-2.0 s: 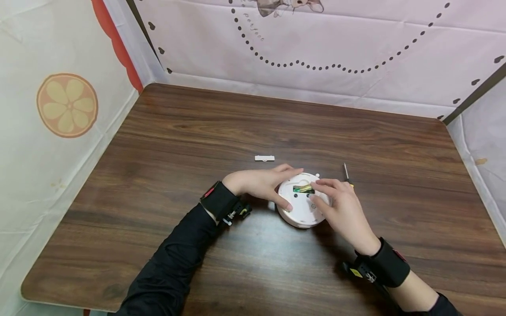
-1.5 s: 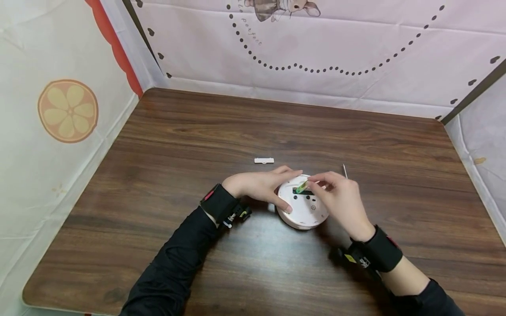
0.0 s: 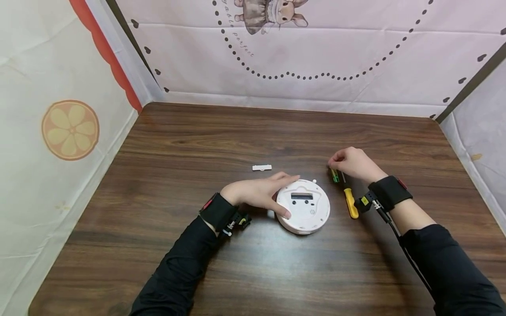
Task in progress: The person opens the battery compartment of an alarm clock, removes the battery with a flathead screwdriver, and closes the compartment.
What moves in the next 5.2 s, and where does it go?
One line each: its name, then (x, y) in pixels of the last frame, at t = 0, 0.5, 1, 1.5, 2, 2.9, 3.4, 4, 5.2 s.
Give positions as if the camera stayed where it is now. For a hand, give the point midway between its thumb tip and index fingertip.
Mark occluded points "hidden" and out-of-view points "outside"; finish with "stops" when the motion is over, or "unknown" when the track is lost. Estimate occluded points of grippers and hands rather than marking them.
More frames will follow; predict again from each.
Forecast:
round white alarm clock: (303, 207) (303, 207) (304, 208) (304, 207) (305, 209) (301, 227) stops
small white battery cover: (262, 168) (262, 168) (262, 168) (262, 168) (262, 168) (263, 168) (263, 169) (265, 174) (312, 190)
left hand: (285, 194) (285, 195) (285, 194) (286, 194) (286, 196) (256, 170) (250, 171) (251, 175) (298, 194)
right hand: (318, 164) (320, 163) (321, 165) (310, 184) (306, 187) (301, 204) (301, 204) (301, 203) (305, 196)

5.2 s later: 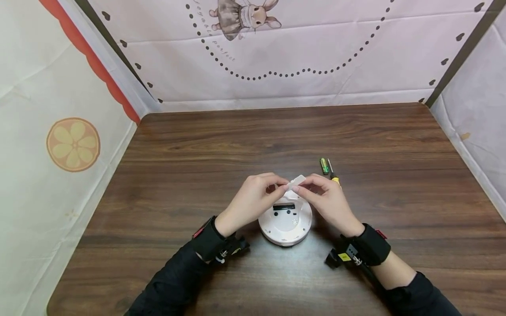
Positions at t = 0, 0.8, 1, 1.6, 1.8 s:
small white battery cover: (295, 183) (286, 192) (287, 190) (285, 196) (283, 199)
left hand: (278, 186) (277, 190) (272, 188) (271, 196) (269, 199)
right hand: (285, 188) (281, 196) (285, 191) (282, 195) (281, 199)

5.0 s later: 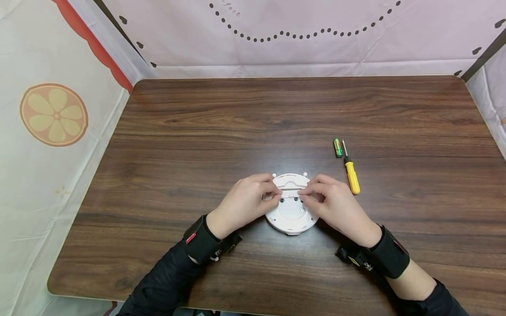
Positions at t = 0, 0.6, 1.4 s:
left hand: (269, 196) (268, 193) (270, 184)
right hand: (291, 197) (290, 194) (292, 181)

